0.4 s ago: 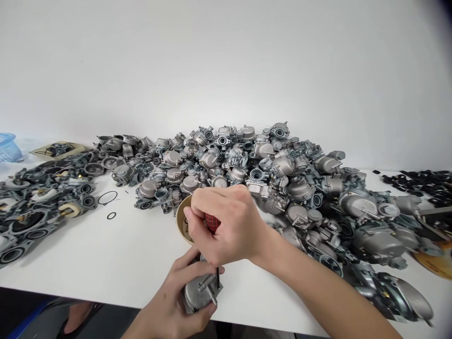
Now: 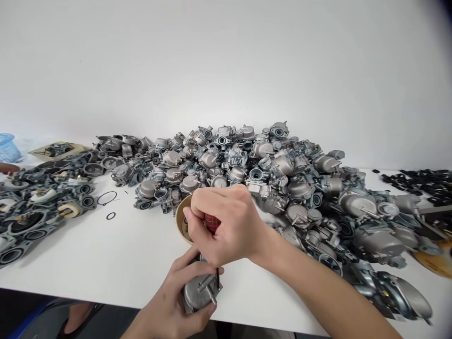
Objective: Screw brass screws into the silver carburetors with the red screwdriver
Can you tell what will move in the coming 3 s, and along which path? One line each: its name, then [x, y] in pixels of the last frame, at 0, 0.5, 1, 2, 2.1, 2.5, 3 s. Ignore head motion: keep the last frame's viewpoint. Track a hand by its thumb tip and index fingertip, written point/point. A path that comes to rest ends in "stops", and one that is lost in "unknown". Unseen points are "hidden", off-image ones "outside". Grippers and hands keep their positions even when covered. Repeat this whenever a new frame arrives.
red-handled screwdriver: [213, 226] [212, 228] [201, 238] [217, 225] [216, 231] [212, 222] [213, 240]
right hand: [198, 211]/[213, 230] [196, 213]/[215, 235] [187, 222]/[201, 240] [198, 208]/[216, 232] [201, 216]/[215, 238] [196, 208]/[211, 228] [200, 219]/[212, 244]

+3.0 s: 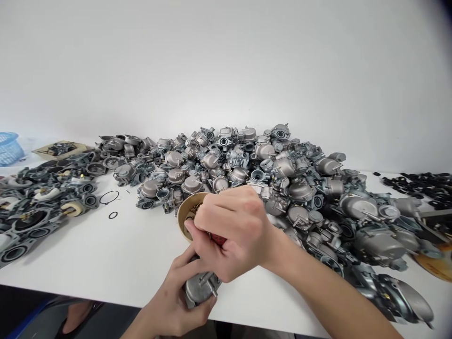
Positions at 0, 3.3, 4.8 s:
red-handled screwdriver: [218, 240] [221, 258] [230, 258]
silver carburetor: [201, 285] [198, 290] [191, 300]
left hand: [207, 294]/[214, 266] [206, 295]/[209, 266] [219, 296]/[221, 258]
right hand: [204, 219]/[217, 243] [193, 247]/[222, 265] unknown

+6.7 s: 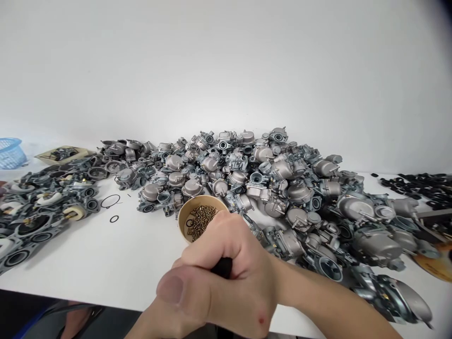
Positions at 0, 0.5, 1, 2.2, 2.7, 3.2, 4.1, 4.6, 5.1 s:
red-handled screwdriver: [223, 268] [224, 270] [225, 264] [225, 258] [223, 255] [224, 252] [237, 247] [226, 243] [228, 245]
silver carburetor: hidden hidden hidden [193, 299] [193, 299] [197, 295] [201, 290] [201, 289] [198, 293]
right hand: [153, 291]/[220, 308] [158, 299]/[217, 317] [159, 285]/[221, 304] [145, 312]/[226, 296] [142, 310]/[234, 280] [147, 309]/[238, 280] [157, 292]/[250, 281] [142, 299]/[233, 279] [183, 317]/[240, 282]

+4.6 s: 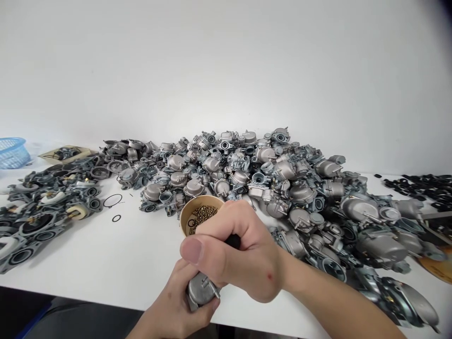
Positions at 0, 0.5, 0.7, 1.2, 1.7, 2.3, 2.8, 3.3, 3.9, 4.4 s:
red-handled screwdriver: [232, 242] [233, 244] [233, 245] [231, 247] [235, 256] [248, 249] [276, 230] [250, 200] [230, 201] [229, 201]
left hand: [207, 299]/[212, 272] [211, 299]/[218, 275] [209, 298]/[215, 269] [205, 297]/[218, 265] [209, 296]/[221, 269] [209, 296]/[220, 271] [209, 297]/[221, 275] stops
right hand: [151, 296]/[238, 279] [192, 315]/[246, 281] [194, 282]/[217, 286] [206, 258]/[227, 246] [230, 257]/[248, 260] [241, 251]/[252, 258] [264, 234]/[282, 243] [237, 203]/[252, 206] [228, 204]/[229, 206] [227, 205]/[228, 206]

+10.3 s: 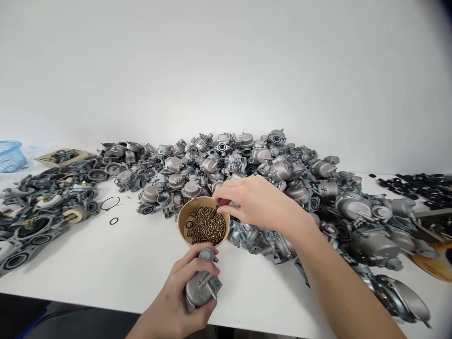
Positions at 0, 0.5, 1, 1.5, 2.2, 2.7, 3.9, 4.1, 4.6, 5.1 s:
red-handled screwdriver: [222, 203] [222, 202] [224, 202] [224, 202] [223, 203] [221, 205] [239, 209] [249, 216] [241, 224] [239, 221]
brass screw: hidden hidden hidden hidden hidden hidden [205, 236] [205, 245] [204, 253] [206, 249]
right hand: [219, 209]/[220, 207] [218, 207]/[220, 206] [220, 207]/[222, 208] [219, 208]/[220, 208] [220, 208]/[221, 207] [219, 211]/[220, 209] [233, 216]/[236, 215] [240, 226]/[246, 222] [235, 234]/[238, 231] [234, 228]/[234, 227]

